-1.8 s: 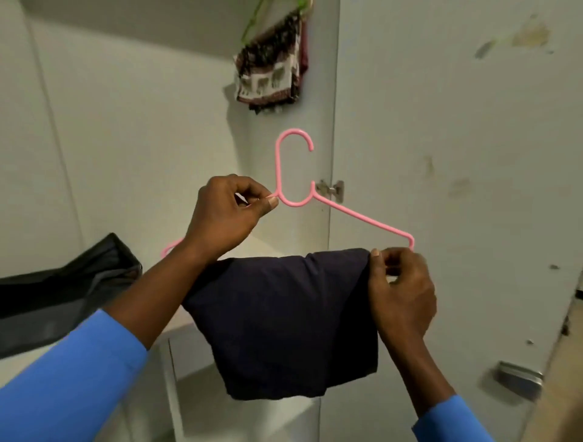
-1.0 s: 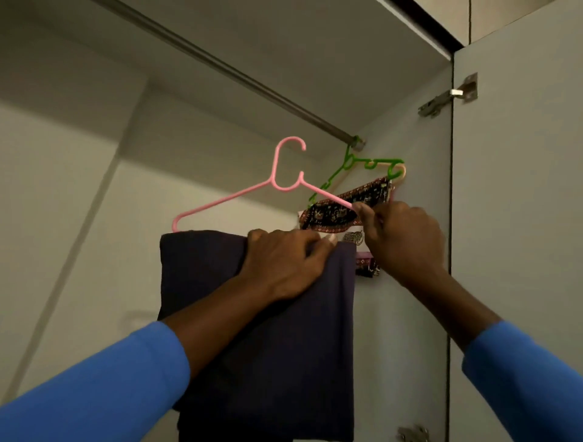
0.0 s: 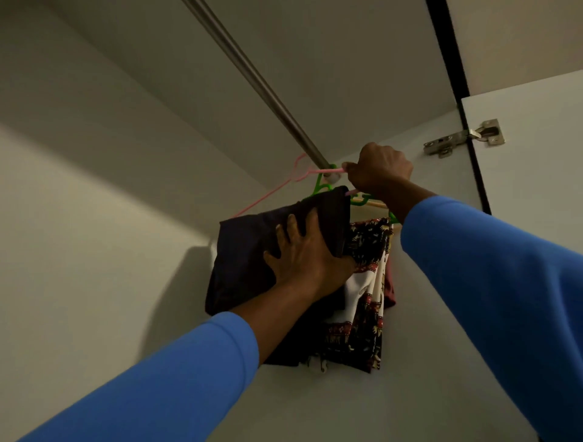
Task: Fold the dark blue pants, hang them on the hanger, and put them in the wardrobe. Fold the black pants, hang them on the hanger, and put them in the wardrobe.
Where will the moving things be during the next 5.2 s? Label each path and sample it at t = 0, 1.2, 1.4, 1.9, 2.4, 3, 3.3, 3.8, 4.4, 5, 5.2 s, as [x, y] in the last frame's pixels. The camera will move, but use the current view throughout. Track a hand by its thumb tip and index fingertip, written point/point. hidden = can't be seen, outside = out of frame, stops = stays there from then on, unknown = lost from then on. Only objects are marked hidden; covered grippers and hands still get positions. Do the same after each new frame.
pink plastic hanger: [308, 172] [342, 178] [342, 178] hidden hidden hidden hidden hidden hidden hidden hidden
dark blue pants: [269, 269] [299, 293] [299, 293] hidden hidden hidden hidden hidden hidden hidden hidden
left hand: [353, 257]/[312, 205] [400, 421]/[355, 327] outside unknown
right hand: [342, 165]/[362, 173] [470, 378]/[489, 293] outside unknown

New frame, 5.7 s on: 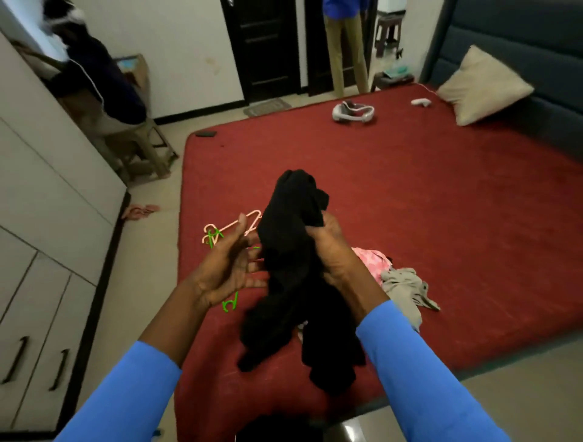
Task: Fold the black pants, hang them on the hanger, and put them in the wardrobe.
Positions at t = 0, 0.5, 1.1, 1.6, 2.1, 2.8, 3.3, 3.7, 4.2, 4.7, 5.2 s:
black pants: [296, 278] [228, 341] [131, 366] [122, 373] [129, 420] [182, 370] [150, 339] [147, 343] [145, 338] [162, 332] [175, 374]
left hand: [246, 217]/[279, 236] [208, 286]/[202, 250] [65, 282]/[92, 259] [51, 282]/[54, 264] [153, 326]/[151, 305] [156, 350]/[179, 318] [36, 268]/[68, 255] [18, 239]/[26, 227] [36, 242]/[29, 232] [57, 250]/[43, 246] [173, 273]/[160, 265]
right hand: [291, 235]/[283, 216] [242, 245]/[228, 255] [148, 289]/[115, 272] [150, 284]/[158, 264] [141, 293]/[142, 289] [178, 271]/[143, 273] [223, 263]/[193, 238] [225, 268]/[209, 257] [213, 244]/[233, 243] [233, 212]/[228, 221] [178, 277]/[184, 265]

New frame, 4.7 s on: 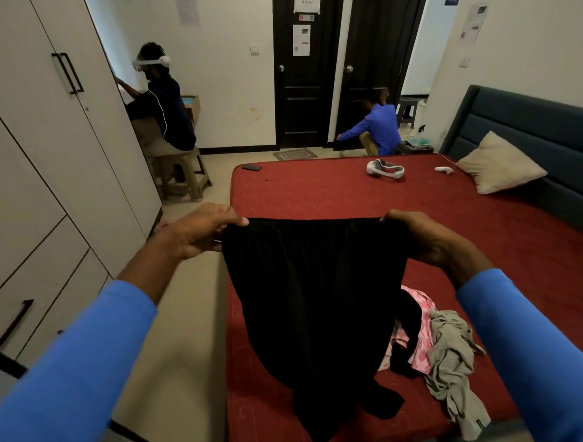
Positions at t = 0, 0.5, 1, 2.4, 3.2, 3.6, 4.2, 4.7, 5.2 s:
black pants: [317, 310] [315, 351] [318, 364] [332, 321] [319, 302] [335, 284] [329, 252] [376, 376] outside
left hand: [251, 230]/[236, 226] [317, 265]/[308, 257] [319, 272]/[315, 261] [334, 250]/[337, 230] [295, 291]/[297, 298] [305, 304]/[317, 310] [268, 232]/[271, 209] [302, 269]/[306, 257] [334, 390]/[329, 390]
right hand: [382, 222]/[379, 228] [320, 269]/[323, 261] [324, 272]/[322, 264] [381, 240]/[368, 227] [343, 240]/[348, 223] [354, 221]/[360, 200] [538, 186]/[562, 172] outside outside

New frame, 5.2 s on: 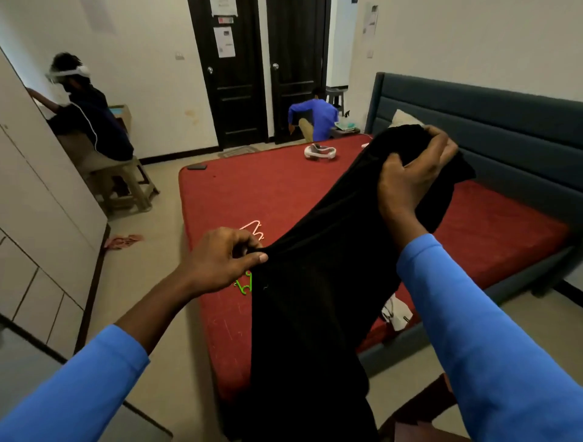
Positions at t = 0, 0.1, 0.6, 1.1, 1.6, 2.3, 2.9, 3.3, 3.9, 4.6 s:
black pants: [323, 301] [316, 292] [274, 267] [273, 279] [271, 281] [273, 289] [272, 291] [281, 290] [275, 290] [273, 286]
left hand: [265, 255]/[263, 256] [262, 260]/[258, 262] [240, 254]/[239, 255] [238, 256]/[237, 256] [249, 285]/[241, 281] [255, 291]/[247, 290] [257, 292]/[253, 292] [262, 292]/[256, 290] [255, 292]/[245, 286] [253, 278]/[250, 282]
right hand: [396, 157]/[414, 136] [370, 162]/[385, 143] [280, 203]/[281, 195] [266, 227]/[262, 220] [295, 272]/[300, 269] [294, 283]/[303, 277] [291, 290]/[294, 285] [303, 277]/[303, 281] [295, 281]/[298, 278] [290, 280]/[294, 279]

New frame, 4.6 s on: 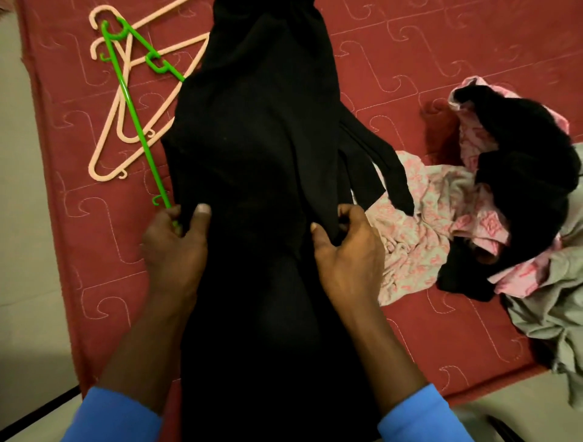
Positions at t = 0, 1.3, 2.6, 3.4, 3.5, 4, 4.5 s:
black pants: [264, 232] [283, 332] hidden hidden hidden [325, 325] [325, 246]
left hand: [203, 201]/[197, 207] [24, 251]/[86, 230] unknown
right hand: [316, 223]/[328, 220] [462, 167]/[416, 161] unknown

